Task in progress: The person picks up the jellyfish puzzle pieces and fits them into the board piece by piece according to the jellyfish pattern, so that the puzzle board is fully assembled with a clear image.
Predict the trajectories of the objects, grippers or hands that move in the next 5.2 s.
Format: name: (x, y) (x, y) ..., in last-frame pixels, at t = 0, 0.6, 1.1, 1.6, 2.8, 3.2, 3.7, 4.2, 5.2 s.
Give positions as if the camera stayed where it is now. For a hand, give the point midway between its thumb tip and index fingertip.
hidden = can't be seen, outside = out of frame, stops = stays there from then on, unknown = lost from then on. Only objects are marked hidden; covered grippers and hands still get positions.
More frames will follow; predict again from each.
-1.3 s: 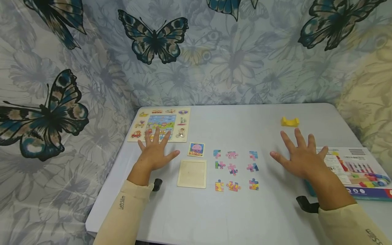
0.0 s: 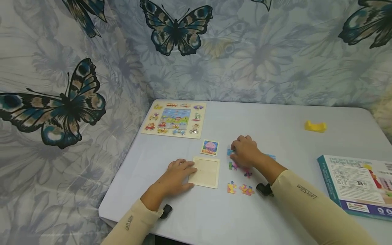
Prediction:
blue and pink corner puzzle piece: (230, 152) (205, 160) (198, 162) stops
pink jellyfish-face puzzle piece: (247, 157) (247, 157) (247, 157) (247, 157) (204, 164) stops
blue and pink corner puzzle piece: (272, 157) (272, 157) (272, 157) (272, 157) (272, 157) (272, 157) (272, 157) (259, 157) (233, 157)
right hand: (237, 153) (214, 158) (205, 161) (212, 157) (211, 162) (210, 163) (212, 161) (237, 152) (239, 157)

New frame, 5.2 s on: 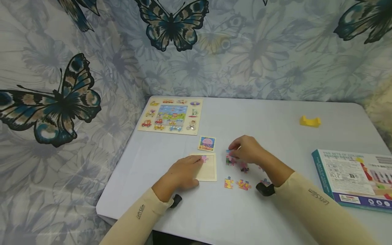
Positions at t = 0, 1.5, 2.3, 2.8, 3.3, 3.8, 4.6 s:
blue and pink corner puzzle piece: (230, 153) (210, 159) stops
green and pink edge puzzle piece: (231, 162) hidden (215, 160) (193, 164) stops
pink and purple center puzzle piece: (244, 167) (244, 167) (244, 167) (244, 167) (244, 167) (244, 167) (216, 162)
left hand: (205, 170) (207, 171) (194, 180) (194, 177) (194, 176) stops
right hand: (236, 152) (220, 156) (221, 160) (199, 166) (205, 159) (243, 165) (221, 161)

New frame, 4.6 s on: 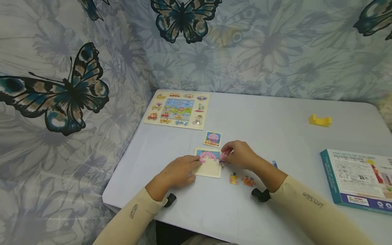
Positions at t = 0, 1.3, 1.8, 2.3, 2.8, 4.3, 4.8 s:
pink and purple center puzzle piece: (223, 158) (207, 162) stops
pink and dark blue edge puzzle piece: (274, 164) (274, 164) (274, 164) (273, 164) (272, 165) (214, 161) (214, 162)
left hand: (203, 169) (205, 170) (205, 171) (205, 170) (215, 162) stops
right hand: (228, 157) (213, 158) (218, 155) (268, 161) (276, 168) (220, 160) (222, 161)

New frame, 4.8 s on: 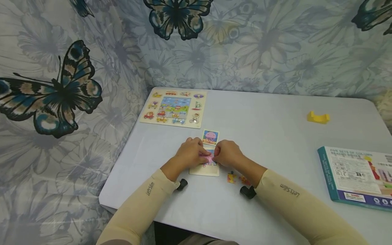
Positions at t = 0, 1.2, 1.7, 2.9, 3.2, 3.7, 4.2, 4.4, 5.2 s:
yellow and orange corner puzzle piece: (231, 178) (231, 178) (231, 178) (229, 178) (209, 168) (195, 166) stops
left hand: (214, 158) (216, 158) (215, 157) (199, 166) (199, 165) (199, 165) stops
right hand: (220, 160) (223, 157) (222, 158) (234, 178) (216, 167) (202, 164) (203, 162) (203, 159) (237, 170)

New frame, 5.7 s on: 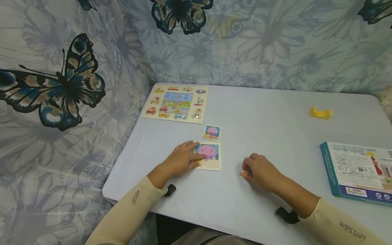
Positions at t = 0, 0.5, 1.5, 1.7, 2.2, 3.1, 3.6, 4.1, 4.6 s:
orange and pink edge puzzle piece: (245, 174) (210, 163) (205, 163) (205, 163) (208, 164) (208, 164) (208, 164) hidden hidden
yellow and purple corner puzzle piece: (269, 175) (269, 175) (269, 175) (269, 175) (269, 175) (271, 175) (229, 160) (214, 162) (214, 163)
left hand: (208, 161) (208, 160) (208, 158) (207, 158) (210, 158) (218, 160) stops
right hand: (251, 175) (220, 163) (213, 160) (215, 159) (242, 161) (274, 178) (237, 160) (220, 161) (222, 159)

